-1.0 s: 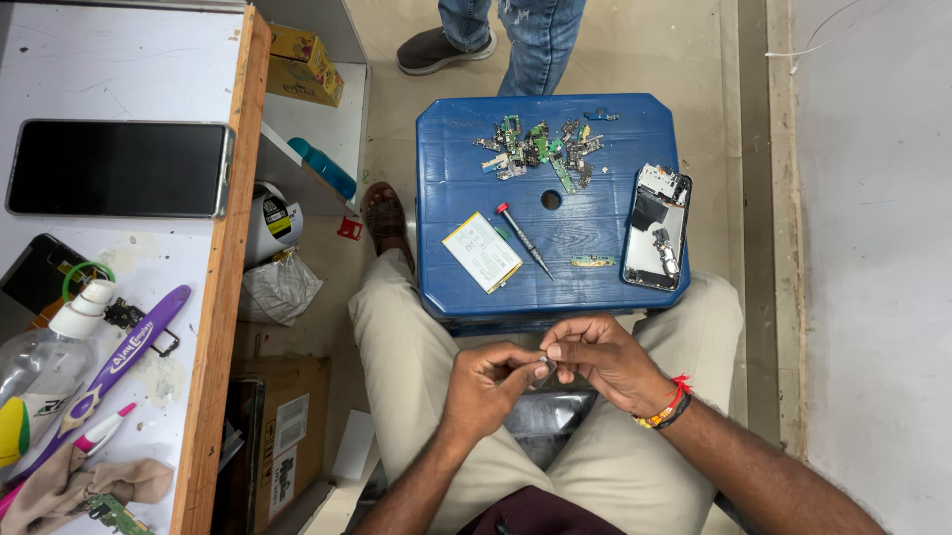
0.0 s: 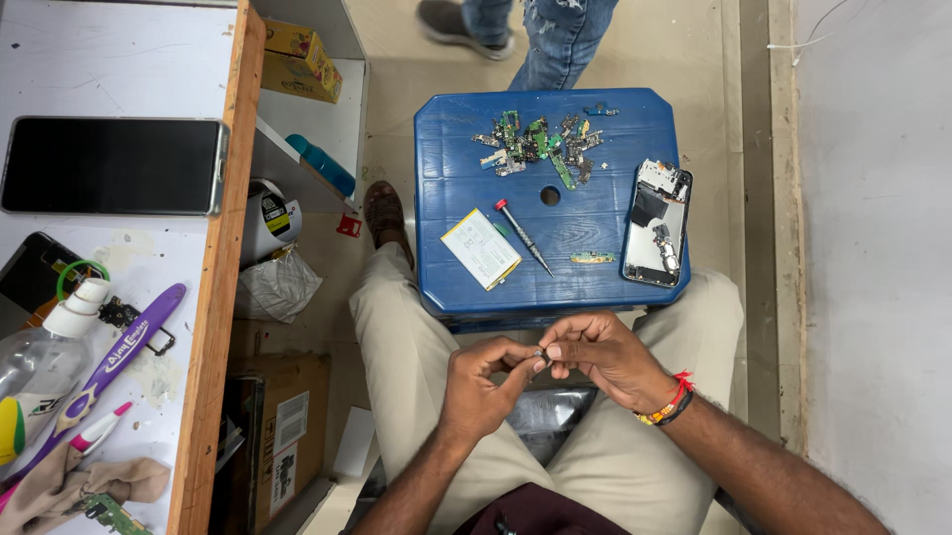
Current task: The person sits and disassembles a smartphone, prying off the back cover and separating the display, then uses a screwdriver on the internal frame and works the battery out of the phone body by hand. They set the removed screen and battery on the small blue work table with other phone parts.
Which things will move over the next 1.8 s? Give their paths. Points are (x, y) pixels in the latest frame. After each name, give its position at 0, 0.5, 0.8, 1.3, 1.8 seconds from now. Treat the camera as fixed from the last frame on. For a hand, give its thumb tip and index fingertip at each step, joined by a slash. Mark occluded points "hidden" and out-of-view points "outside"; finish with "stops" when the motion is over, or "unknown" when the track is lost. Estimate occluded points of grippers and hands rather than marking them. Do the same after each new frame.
small dark phone component: (544, 358) (542, 358) (541, 358) (535, 356) (544, 316)
left hand: (539, 362)/(538, 356) (538, 357)/(540, 353) (537, 356)/(537, 350) (528, 351)/(536, 351) (531, 304)/(541, 303)
right hand: (556, 347)/(546, 346) (556, 344)/(545, 343) (555, 342)/(544, 339) (554, 336)/(541, 337) (552, 301)/(539, 290)

